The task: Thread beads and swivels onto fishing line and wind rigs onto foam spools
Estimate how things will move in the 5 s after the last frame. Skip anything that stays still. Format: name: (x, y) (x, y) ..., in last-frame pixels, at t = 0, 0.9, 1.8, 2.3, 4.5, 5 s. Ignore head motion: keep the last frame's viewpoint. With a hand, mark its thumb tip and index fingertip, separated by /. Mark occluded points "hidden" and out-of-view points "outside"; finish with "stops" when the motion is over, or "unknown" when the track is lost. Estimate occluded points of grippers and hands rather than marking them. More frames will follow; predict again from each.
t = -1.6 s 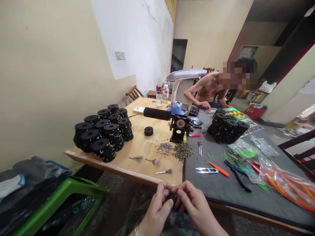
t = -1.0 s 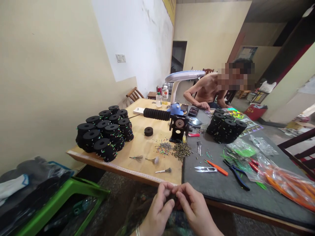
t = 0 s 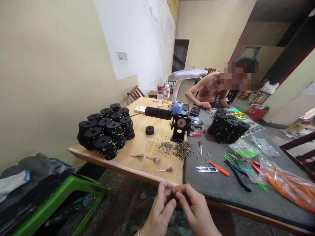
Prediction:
black foam spool with green bit: (150, 128) (150, 128) (150, 128) (150, 128) (166, 153) (184, 184)
left hand: (176, 199)/(176, 190) (177, 200)/(176, 189) (174, 192)/(175, 192) (175, 192)/(176, 191) (166, 160)/(163, 144) (175, 185)/(175, 182)
right hand: (177, 193)/(176, 199) (178, 189)/(178, 191) (177, 198)/(175, 204) (178, 199)/(176, 204) (184, 176)/(180, 168) (184, 183)/(182, 182)

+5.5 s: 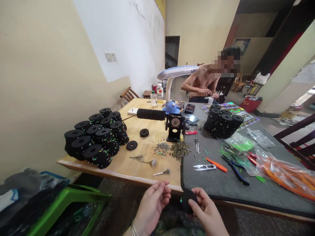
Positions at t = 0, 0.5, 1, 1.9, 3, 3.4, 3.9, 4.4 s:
black foam spool with green bit: (188, 201) (193, 204) (195, 211) (213, 201) (228, 184) stops
left hand: (167, 183)/(167, 183) (168, 203)/(167, 207) (172, 197)/(174, 200) (155, 196)/(157, 192) (177, 202)/(175, 210) (181, 206)/(179, 215) (185, 213)/(181, 221) (184, 218)/(182, 206)
right hand: (189, 198)/(190, 196) (192, 200)/(193, 198) (194, 205)/(194, 204) (211, 199)/(214, 194) (186, 198)/(184, 195) (176, 191)/(176, 195) (180, 185)/(181, 191) (178, 193)/(181, 200)

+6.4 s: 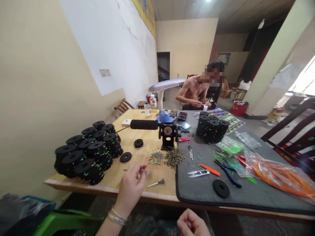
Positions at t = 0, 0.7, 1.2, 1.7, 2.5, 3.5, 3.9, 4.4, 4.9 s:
wire bundle of gray stopper beads: hidden (132, 166) (155, 208) (162, 219) (162, 214) (162, 221) (162, 220) (164, 221) (166, 222)
left hand: (144, 171)/(147, 168) (130, 167)/(133, 169) (159, 208)/(153, 212) (168, 216)/(161, 221) (165, 215)/(162, 212) (164, 212)/(162, 217) (163, 215)/(163, 218) (165, 218)/(167, 224) (170, 224)/(167, 221)

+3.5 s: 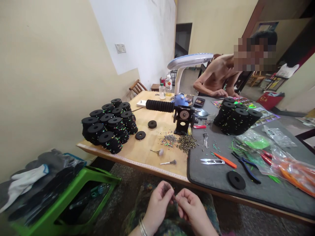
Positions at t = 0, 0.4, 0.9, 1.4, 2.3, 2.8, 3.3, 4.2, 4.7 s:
wire bundle of gray stopper beads: (173, 195) (173, 194) (175, 196) (177, 197) hidden hidden (175, 202) (154, 164) (147, 151)
left hand: (174, 188)/(173, 192) (173, 190)/(173, 193) (176, 194)/(177, 198) (180, 200)/(177, 196) (174, 189)/(175, 194) (164, 180)/(167, 183) (175, 197)/(175, 197) (168, 187)/(169, 191) (148, 152)/(148, 139)
right hand: (175, 192)/(178, 202) (176, 190)/(179, 200) (177, 188)/(179, 195) (182, 186)/(182, 194) (175, 202)/(179, 207) (180, 204)/(182, 207) (178, 202)/(181, 206) (172, 198)/(177, 204) (183, 192)/(184, 199)

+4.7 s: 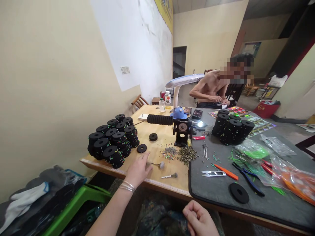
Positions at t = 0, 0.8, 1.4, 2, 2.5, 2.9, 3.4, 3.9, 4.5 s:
white-handled bundle of dark beads: (170, 176) (174, 176) (178, 226) (177, 220) (172, 210) (172, 209) (174, 212) (176, 215) (176, 217)
left hand: (149, 165)/(149, 152) (172, 176)/(175, 180) (184, 211)/(180, 217) (185, 212)/(181, 217) (181, 209)/(178, 214) (179, 208)/(178, 211) (177, 211)/(179, 215) (179, 215)/(182, 219) (180, 218)/(182, 223)
right hand: (184, 207)/(186, 216) (188, 203)/(188, 211) (184, 206)/(186, 215) (181, 208)/(185, 217) (181, 211)/(185, 223) (179, 213)/(184, 226) (180, 212)/(184, 224) (182, 209)/(183, 214) (186, 204)/(189, 216)

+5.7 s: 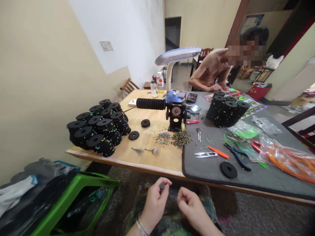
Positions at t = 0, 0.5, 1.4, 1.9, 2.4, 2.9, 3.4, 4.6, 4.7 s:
white-handled bundle of dark beads: (162, 187) (159, 191) (157, 186) (161, 188) (167, 164) (166, 157) stops
left hand: (169, 183)/(171, 185) (169, 190)/(170, 188) (173, 183)/(171, 190) (174, 186)/(173, 193) (166, 166)/(170, 160) (164, 144)/(166, 144) (171, 136)/(170, 132) (171, 167)/(174, 171) (174, 176)/(174, 178)
right hand: (178, 201)/(181, 204) (177, 192)/(179, 199) (178, 193)/(178, 201) (176, 189)/(173, 181) (181, 181)/(182, 189) (186, 179)/(187, 187) (186, 179)/(186, 187) (182, 183)/(183, 191) (180, 186)/(180, 194)

